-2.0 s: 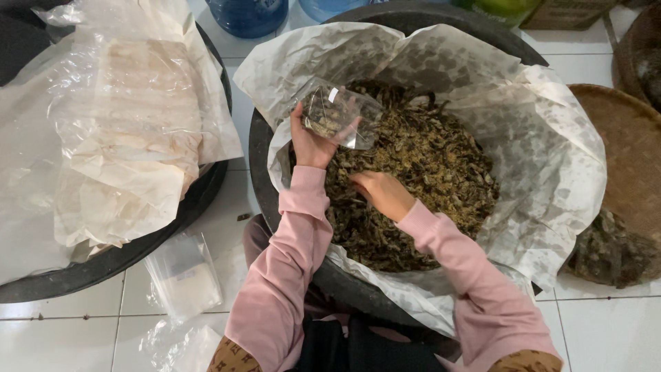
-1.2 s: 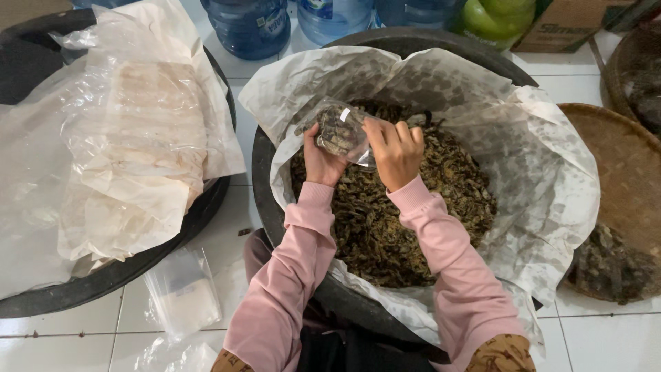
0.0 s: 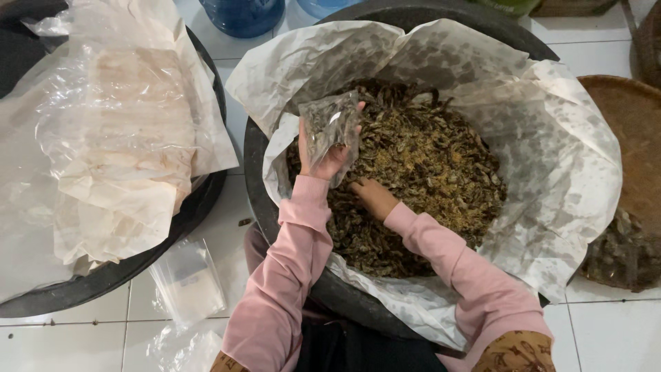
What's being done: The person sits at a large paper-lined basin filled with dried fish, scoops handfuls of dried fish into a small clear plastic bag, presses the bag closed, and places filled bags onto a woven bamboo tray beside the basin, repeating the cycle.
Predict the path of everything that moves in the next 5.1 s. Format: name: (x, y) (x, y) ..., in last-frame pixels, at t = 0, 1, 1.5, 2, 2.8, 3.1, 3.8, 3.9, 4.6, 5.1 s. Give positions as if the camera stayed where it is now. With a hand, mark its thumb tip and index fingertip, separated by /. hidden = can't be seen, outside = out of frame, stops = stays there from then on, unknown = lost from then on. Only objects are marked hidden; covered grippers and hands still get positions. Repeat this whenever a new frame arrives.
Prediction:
clear plastic bag of dried fish: (330, 130) (331, 137) (322, 132) (325, 133) (343, 120) (330, 119) (333, 116) (333, 115) (342, 119) (394, 141)
left hand: (302, 110)/(345, 99) (295, 121)/(344, 108) (290, 123)/(341, 107) (292, 123)/(344, 105) (310, 105)/(358, 88) (299, 104)/(340, 85) (300, 97)/(344, 82) (301, 96)/(345, 83) (307, 102)/(352, 92) (359, 116)/(411, 121)
right hand: (356, 203)/(350, 188) (352, 179)/(361, 170) (347, 155)/(336, 128) (345, 159)/(338, 136) (442, 157)/(435, 153) (409, 168)/(401, 167) (362, 162)/(366, 156) (363, 163)/(369, 156) (384, 169)/(388, 164) (426, 175)/(423, 157)

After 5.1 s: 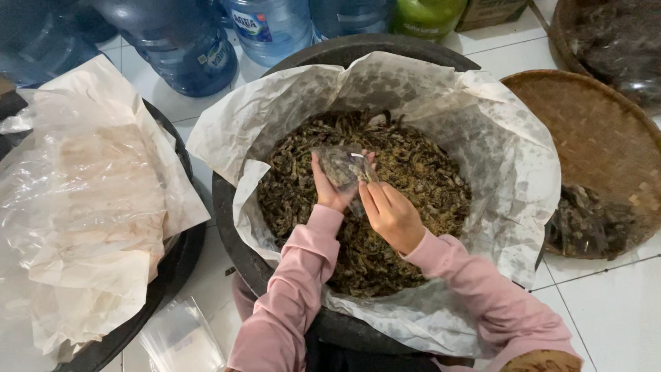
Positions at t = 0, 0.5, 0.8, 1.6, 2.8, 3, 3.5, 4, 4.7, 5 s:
clear plastic bag of dried fish: (343, 169) (337, 166) (337, 164) (291, 156) (323, 161) (322, 160) (313, 161) (326, 159) (329, 155) (324, 159)
left hand: (311, 152)/(359, 147) (308, 153)/(356, 147) (304, 152)/(352, 143) (256, 151)/(296, 132) (284, 156)/(319, 135) (286, 156)/(320, 134) (282, 159)/(309, 139) (301, 154)/(320, 142) (317, 151)/(332, 146) (305, 149)/(317, 143)
right hand: (373, 196)/(365, 181) (362, 180)/(355, 156) (355, 179)/(349, 169) (334, 168)/(337, 165) (359, 195)/(360, 181) (348, 184)/(350, 172) (335, 190)/(336, 177) (333, 188)/(331, 175) (341, 190)/(329, 174) (359, 167)/(355, 159)

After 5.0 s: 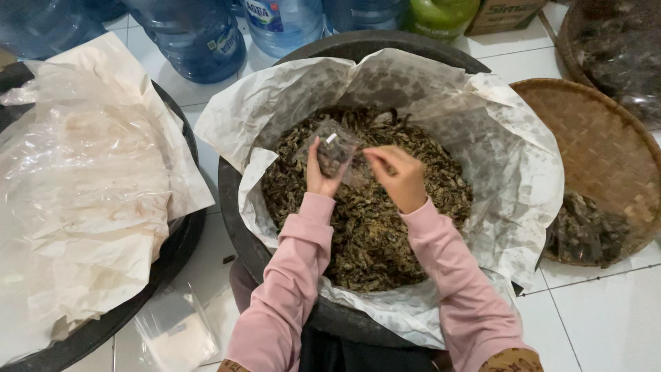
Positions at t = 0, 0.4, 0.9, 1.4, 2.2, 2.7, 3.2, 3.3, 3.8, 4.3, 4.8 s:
clear plastic bag of dried fish: (334, 150) (321, 148) (323, 150) (320, 147) (323, 142) (333, 138) (353, 141) (353, 139) (361, 146) stops
left hand: (317, 138)/(328, 133) (302, 136)/(313, 131) (305, 135)/(318, 132) (299, 137)/(310, 134) (315, 135)/(315, 132) (320, 136)/(325, 129) (345, 142)/(355, 141) (345, 143)/(355, 140) (346, 140)/(358, 136) (352, 142)/(362, 143) (357, 148)/(367, 146)
right hand: (372, 159)/(368, 150) (376, 178)/(374, 171) (338, 197)/(339, 186) (384, 146)/(382, 141) (392, 166)/(388, 164) (384, 163)/(381, 158) (389, 161)/(389, 157) (390, 158)/(389, 153) (392, 159)/(395, 151) (393, 166)/(392, 149) (399, 168)/(391, 147)

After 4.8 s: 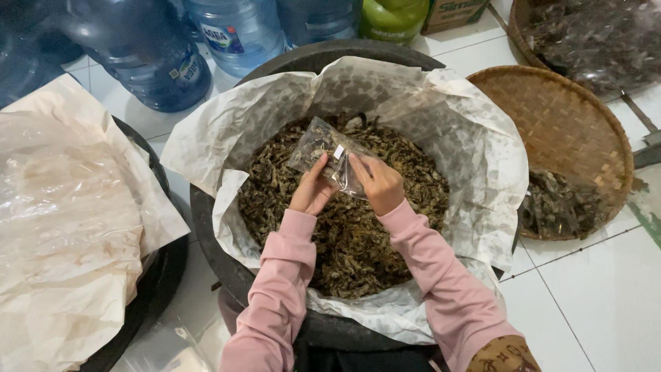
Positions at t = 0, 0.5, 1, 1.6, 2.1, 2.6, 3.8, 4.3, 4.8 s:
clear plastic bag of dried fish: (328, 156) (328, 157) (329, 159) (329, 160) (330, 164) (331, 163) (308, 150) (312, 151) (323, 153)
left hand: (322, 157)/(332, 154) (321, 156)/(333, 153) (321, 156)/(333, 152) (311, 155)/(320, 151) (313, 155)/(325, 151) (310, 153)/(324, 149) (287, 151)/(299, 145) (292, 151)/(302, 146) (303, 153)/(316, 148)
right hand: (363, 172)/(351, 153) (364, 172)/(353, 155) (364, 166)/(356, 154) (373, 172)/(371, 169) (358, 194)/(351, 192) (350, 202)/(347, 194) (381, 151)/(383, 141) (361, 159)/(361, 152) (360, 161)/(358, 153)

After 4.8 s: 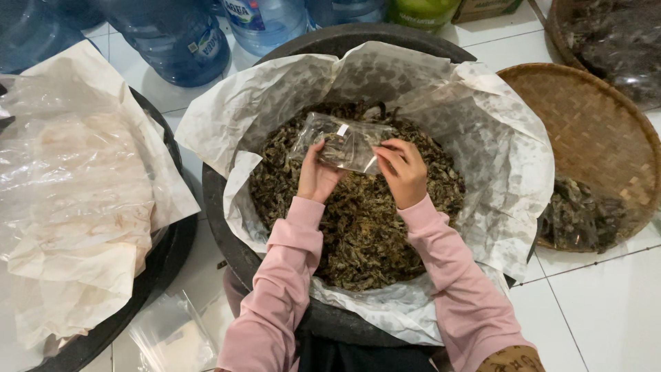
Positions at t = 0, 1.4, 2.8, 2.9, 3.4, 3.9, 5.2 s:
clear plastic bag of dried fish: (341, 144) (441, 185) (566, 169) (566, 169) (568, 162) (564, 171) (564, 171)
left hand: (320, 141)/(333, 137) (416, 186)/(437, 196) (398, 226)/(389, 214) (397, 224)/(387, 210) (395, 223)/(387, 210) (404, 225)/(400, 205) (232, 322)/(226, 322)
right hand: (379, 154)/(378, 146) (490, 172)/(487, 192) (592, 145)/(592, 155) (587, 147)/(591, 156) (579, 154)/(588, 161) (562, 162)/(561, 161) (335, 222)/(338, 220)

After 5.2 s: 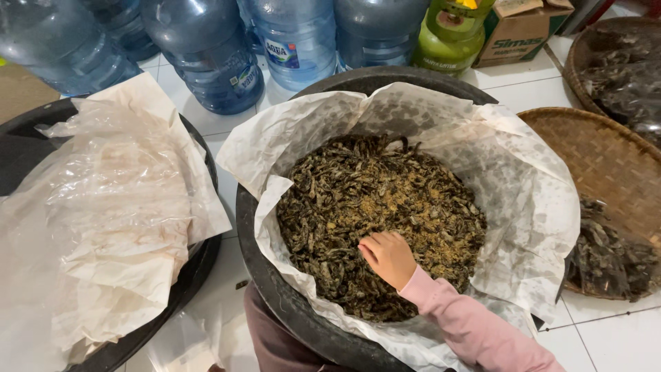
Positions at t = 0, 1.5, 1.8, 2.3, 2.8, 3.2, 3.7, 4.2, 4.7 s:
empty clear plastic bag: hidden (402, 201) (407, 206) (407, 219) (400, 205) (404, 211) (383, 213) (415, 223) (410, 224)
left hand: (251, 342)/(244, 342) (390, 192)/(386, 194) (389, 191)/(390, 190) (395, 199)/(395, 193) (393, 202)/(394, 196) (410, 219)/(411, 194) (341, 177)/(337, 163) (391, 197)/(377, 172) (404, 203)/(380, 170)
right hand: (361, 248)/(365, 246) (407, 207)/(406, 204) (408, 203)/(417, 186) (422, 202)/(424, 190) (417, 208)/(406, 201) (403, 217)/(397, 202) (393, 233)/(383, 205) (387, 220)/(382, 197) (392, 220)/(389, 187)

